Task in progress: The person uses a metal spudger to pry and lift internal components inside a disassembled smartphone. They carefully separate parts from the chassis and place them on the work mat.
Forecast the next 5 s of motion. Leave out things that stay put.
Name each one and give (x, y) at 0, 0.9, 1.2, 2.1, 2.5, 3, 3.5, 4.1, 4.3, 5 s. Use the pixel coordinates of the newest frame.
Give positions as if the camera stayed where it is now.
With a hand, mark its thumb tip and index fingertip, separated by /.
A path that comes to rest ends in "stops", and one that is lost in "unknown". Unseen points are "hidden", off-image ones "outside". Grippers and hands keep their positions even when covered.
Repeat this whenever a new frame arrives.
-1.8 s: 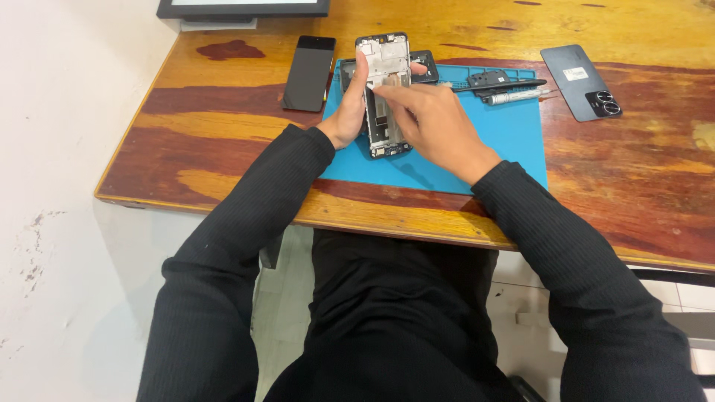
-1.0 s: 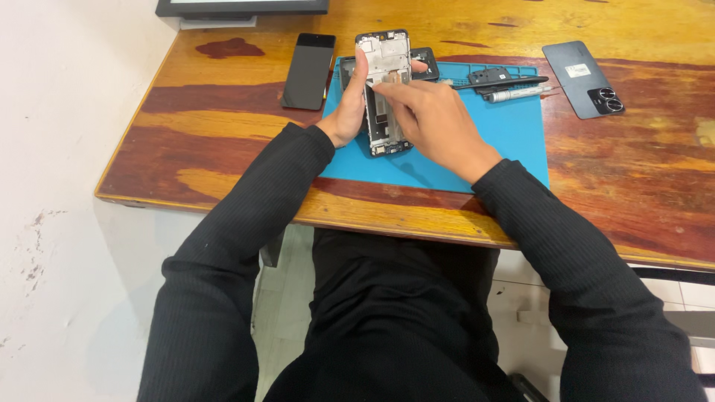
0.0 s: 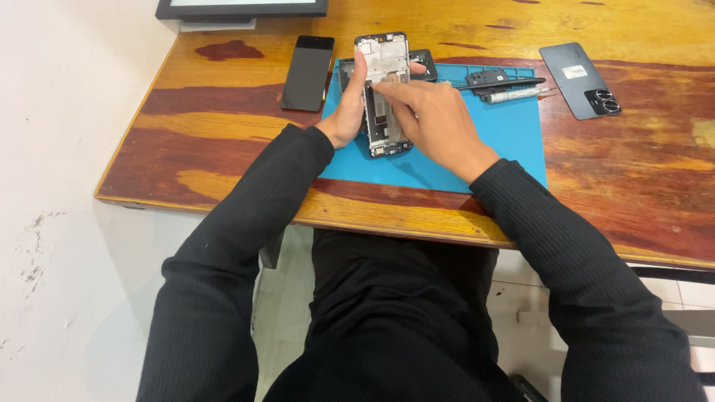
right hand: (392, 100)/(377, 84) (391, 100)/(389, 96) (391, 98)/(391, 93) (392, 105)/(378, 91) (395, 103)/(380, 87) stops

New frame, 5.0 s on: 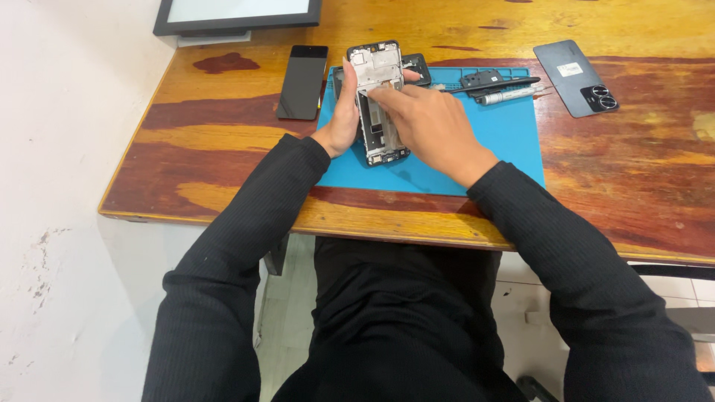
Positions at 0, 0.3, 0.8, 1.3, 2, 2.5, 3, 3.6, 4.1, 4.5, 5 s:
thin metal spudger: (368, 94) (368, 95) (374, 99) (373, 98) (374, 100) (374, 99) (414, 91) hidden hidden hidden (499, 70)
left hand: (345, 64)/(399, 68) (348, 68)/(404, 76) (345, 67)/(403, 89) (346, 66)/(411, 101) (348, 67)/(409, 97) (347, 68)/(412, 100) (345, 71)/(415, 81) (346, 77)/(420, 85) (344, 79)/(418, 81) (345, 77)/(421, 81) (346, 68)/(415, 64)
right hand: (386, 108)/(375, 93) (387, 106)/(375, 92) (390, 106)/(380, 97) (389, 106)/(379, 95) (390, 108)/(379, 98) (389, 106)/(379, 95) (396, 109)/(412, 84) (530, 323)/(505, 319) (525, 314)/(549, 311) (527, 285)/(541, 292) (489, 86)/(511, 62)

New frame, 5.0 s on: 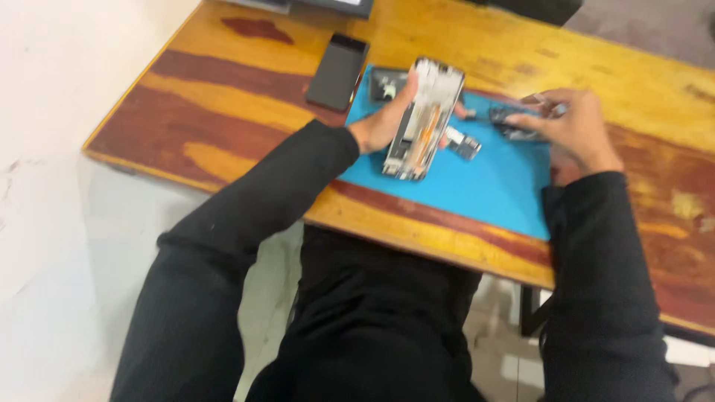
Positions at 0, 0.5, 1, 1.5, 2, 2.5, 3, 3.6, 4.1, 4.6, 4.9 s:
open smartphone chassis: (423, 119) (425, 118) (426, 118) (421, 104) (423, 97) (421, 99) (421, 98) (416, 97) (424, 105) (429, 114) (433, 114)
thin metal spudger: (525, 108) (533, 113) (520, 115) (501, 116) (457, 124) (459, 117) stops
left hand: (407, 74)/(460, 85) (439, 125)/(460, 103) (418, 123)/(464, 103) (434, 116)/(452, 87) (435, 125)/(448, 74) (442, 119)/(450, 79) (440, 113)/(448, 80) (440, 106)/(446, 80) (442, 119)/(450, 89) (446, 127)/(457, 98) (443, 130)/(461, 99)
right hand: (514, 121)/(538, 104) (515, 127)/(527, 118) (500, 140)/(509, 118) (487, 117)/(489, 111) (453, 130)/(454, 120) (454, 127)/(462, 121) (457, 130)/(462, 125) (451, 125)/(465, 120) (451, 125)/(457, 119) (453, 120)/(464, 117) (453, 116)/(460, 108)

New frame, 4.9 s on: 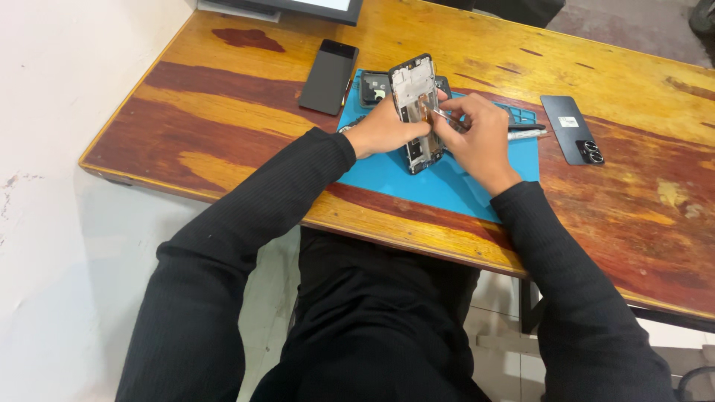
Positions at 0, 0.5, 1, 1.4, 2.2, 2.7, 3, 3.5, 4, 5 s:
open smartphone chassis: (418, 113) (416, 111) (398, 91) (401, 91) (405, 92) (405, 96) stops
thin metal spudger: (442, 114) (449, 107) (442, 103) (432, 100) stops
left hand: (428, 128)/(445, 98) (427, 125)/(443, 98) (408, 81)/(418, 66) (412, 85)/(419, 66) (415, 88)/(426, 69) (418, 95)/(429, 73) (422, 99)/(433, 79) stops

